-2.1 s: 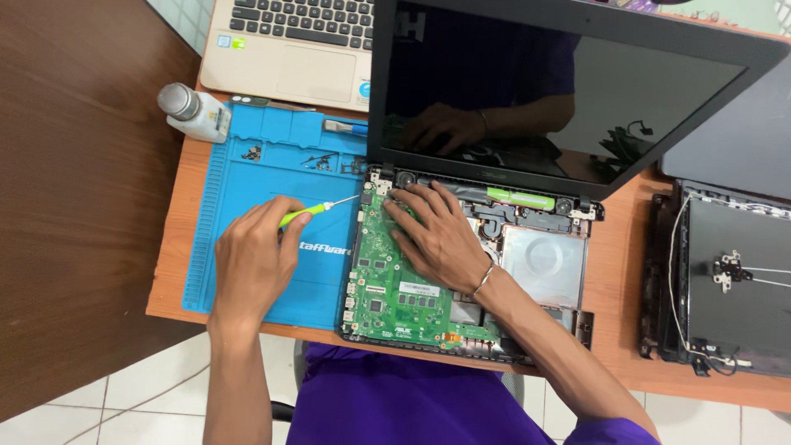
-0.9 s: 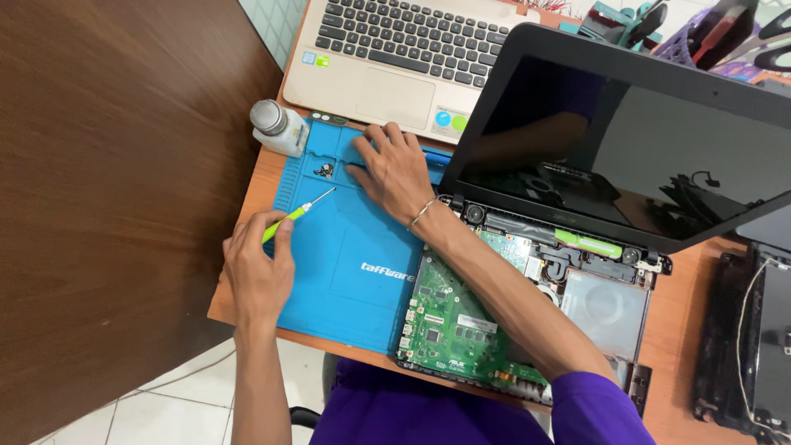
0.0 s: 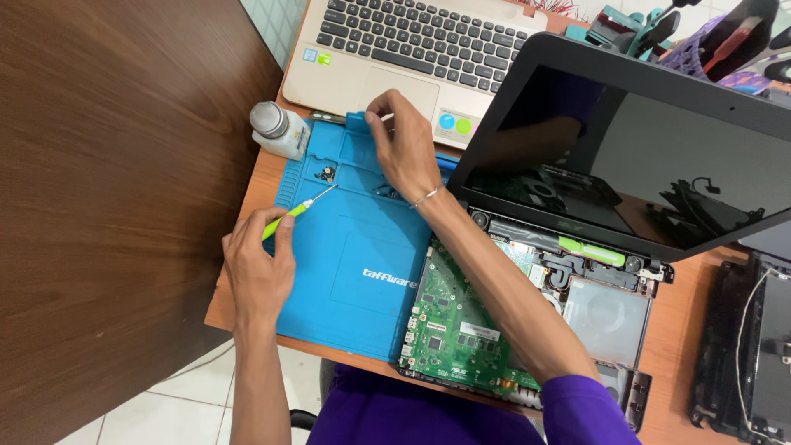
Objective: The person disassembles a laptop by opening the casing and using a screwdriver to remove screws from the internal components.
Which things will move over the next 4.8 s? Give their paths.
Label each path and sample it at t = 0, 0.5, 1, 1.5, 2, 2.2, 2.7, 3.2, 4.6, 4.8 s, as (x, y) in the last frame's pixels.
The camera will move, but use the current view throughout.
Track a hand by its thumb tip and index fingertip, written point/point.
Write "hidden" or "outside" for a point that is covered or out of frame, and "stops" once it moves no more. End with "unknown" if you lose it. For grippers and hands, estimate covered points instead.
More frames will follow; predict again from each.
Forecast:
green-handled screwdriver: (299, 210) (301, 208) (305, 205) (306, 202) (326, 177) (326, 175) (325, 181) (327, 187) (364, 243) (401, 259)
blue silicone compartment lid: (357, 124) (358, 118) (352, 137) (358, 124) (355, 129) (357, 130) (351, 136) (347, 143) (354, 144) (354, 144)
left hand: (290, 218)/(285, 214) (293, 216)/(287, 214) (296, 211)/(290, 209) (297, 211)/(290, 207) (316, 184)/(313, 181) (317, 181)/(314, 176) (317, 184)/(315, 183) (319, 193)/(317, 190) (358, 252)/(350, 246) (396, 266)/(389, 259)
right hand: (368, 114)/(375, 115) (371, 108)/(376, 112) (355, 152)/(365, 127) (372, 128)/(373, 125) (369, 135)/(370, 129) (368, 135)/(369, 128) (363, 150)/(360, 139) (371, 168)/(353, 158) (443, 269)/(447, 254) (491, 273)/(493, 256)

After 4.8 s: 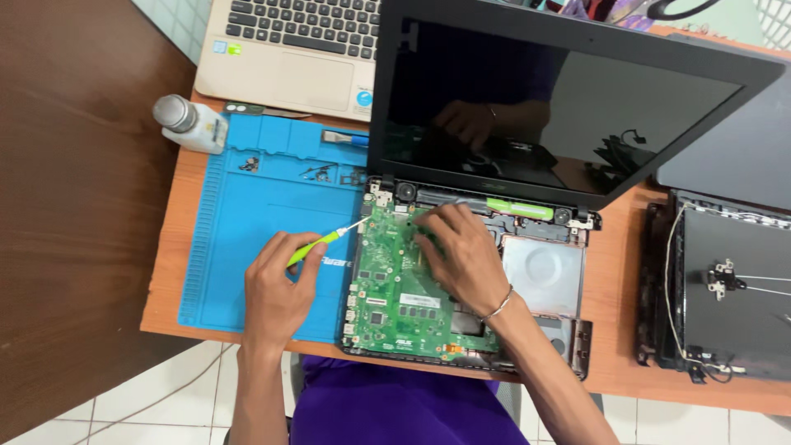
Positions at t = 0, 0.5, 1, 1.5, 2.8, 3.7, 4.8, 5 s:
green-handled screwdriver: (328, 239) (355, 223) (368, 212) hidden hidden hidden hidden hidden
left hand: (323, 246)/(316, 240) (349, 229)/(343, 224) (365, 217)/(358, 212) (396, 203)/(397, 201) (402, 193)/(402, 189) (396, 195)/(406, 181) (381, 198)/(391, 188) (386, 195)/(391, 185)
right hand: (419, 240)/(418, 224) (438, 245)/(434, 220) (412, 241)/(409, 213) (411, 241)/(408, 209) (412, 241)/(408, 210) (413, 240)/(413, 214) stops

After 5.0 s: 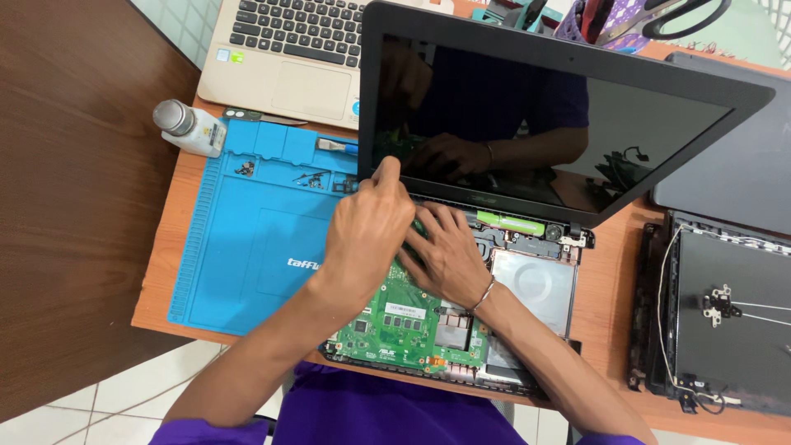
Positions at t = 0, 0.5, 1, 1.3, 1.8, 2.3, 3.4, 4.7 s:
green-handled screwdriver: hidden hidden hidden hidden hidden hidden (227, 219) (221, 178)
blue silicone compartment lid: (271, 140) (271, 140) (271, 140) (271, 140) (271, 140) (271, 140) (271, 140) (271, 115)
left hand: (373, 205)/(378, 196) (371, 200)/(375, 192) (376, 198)/(364, 191) (381, 200)/(357, 192) (375, 202)/(348, 202) (374, 204)/(347, 202) (219, 223)/(214, 223) (210, 185)/(209, 182)
right hand: (401, 253)/(400, 227) (400, 251)/(399, 222) (400, 250)/(394, 219) (399, 250)/(395, 219) (399, 251)/(394, 221) (398, 250)/(394, 221) (312, 204)/(304, 172) (288, 119)/(287, 104)

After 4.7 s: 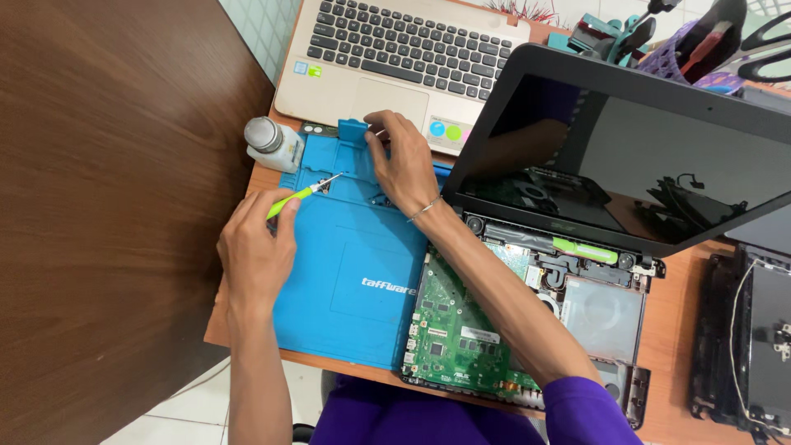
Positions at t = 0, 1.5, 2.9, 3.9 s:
green-handled screwdriver: (304, 193) (311, 191) (308, 194) (324, 156)
blue silicone compartment lid: (352, 131) (351, 133) (350, 157) (350, 157)
left hand: (295, 200)/(290, 196) (306, 197)/(302, 198) (298, 199)/(296, 199) (322, 164)/(316, 162)
right hand: (369, 136)/(369, 121) (363, 137)/(365, 131) (373, 154)/(363, 140) (370, 142)/(368, 139)

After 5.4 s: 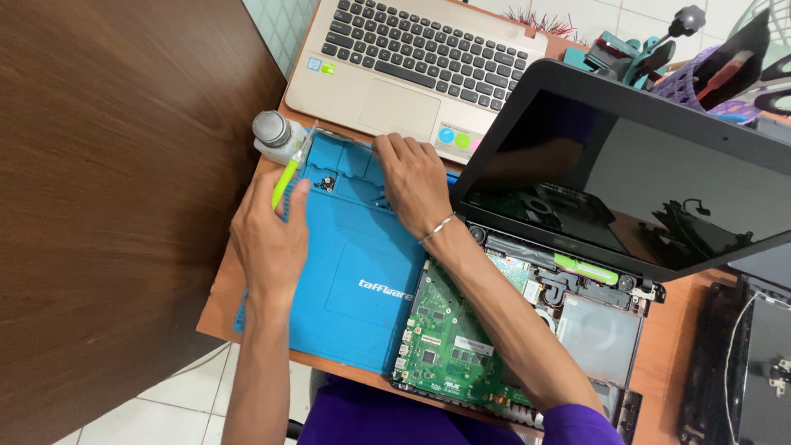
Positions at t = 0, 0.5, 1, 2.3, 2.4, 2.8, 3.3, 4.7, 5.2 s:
green-handled screwdriver: (292, 167) (319, 162) (329, 169) (341, 159) (352, 155) (358, 155) (319, 168) (322, 162) (326, 160)
blue silicone compartment lid: (353, 161) (353, 161) (353, 161) (364, 124) stops
thin metal pry blade with black label: (349, 137) (353, 174) (353, 182) (373, 143) (373, 143) (359, 147) (355, 145) (350, 138) (350, 138)
left hand: (304, 181)/(292, 177) (331, 164)/(316, 190) (326, 179)/(321, 167) (329, 166)/(331, 147) (339, 159)/(341, 139) (342, 163)/(344, 138) (322, 174)/(314, 169) (313, 160)/(313, 156) (314, 160)/(315, 154)
right hand: (384, 157)/(383, 154) (377, 192)/(376, 186) (374, 186)/(375, 179) (396, 151)/(391, 120) (398, 148)/(390, 120) (384, 166)/(383, 154) (375, 162)/(382, 145) (371, 185)/(371, 159) (371, 187)/(372, 161)

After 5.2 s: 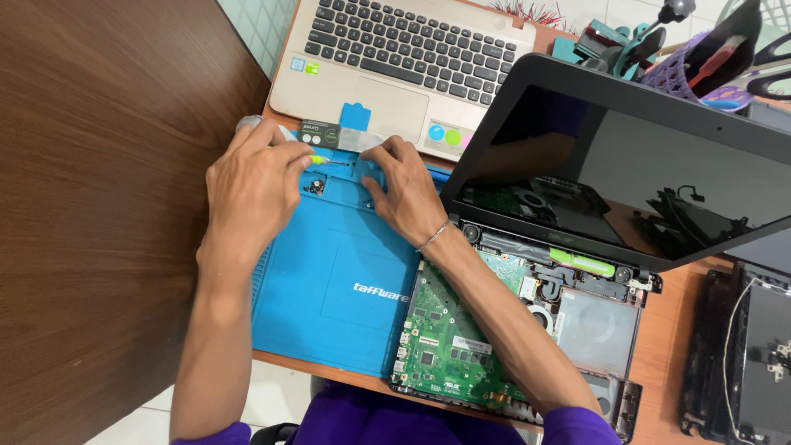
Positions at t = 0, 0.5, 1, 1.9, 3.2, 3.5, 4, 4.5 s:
green-handled screwdriver: (319, 159) (319, 159) (310, 167) (365, 254) (424, 248) (426, 242) hidden hidden
left hand: (306, 160)/(307, 154) (310, 160)/(310, 152) (301, 171)/(301, 160) (364, 252)/(358, 248) (416, 247)/(411, 243) (418, 244)/(411, 241) (447, 238)/(457, 237) (462, 237)/(468, 236)
right hand: (365, 185)/(366, 159) (360, 181)/(353, 157) (360, 173)/(357, 163) (477, 277)/(483, 270) (524, 299)/(529, 269) (525, 295)/(530, 266) stops

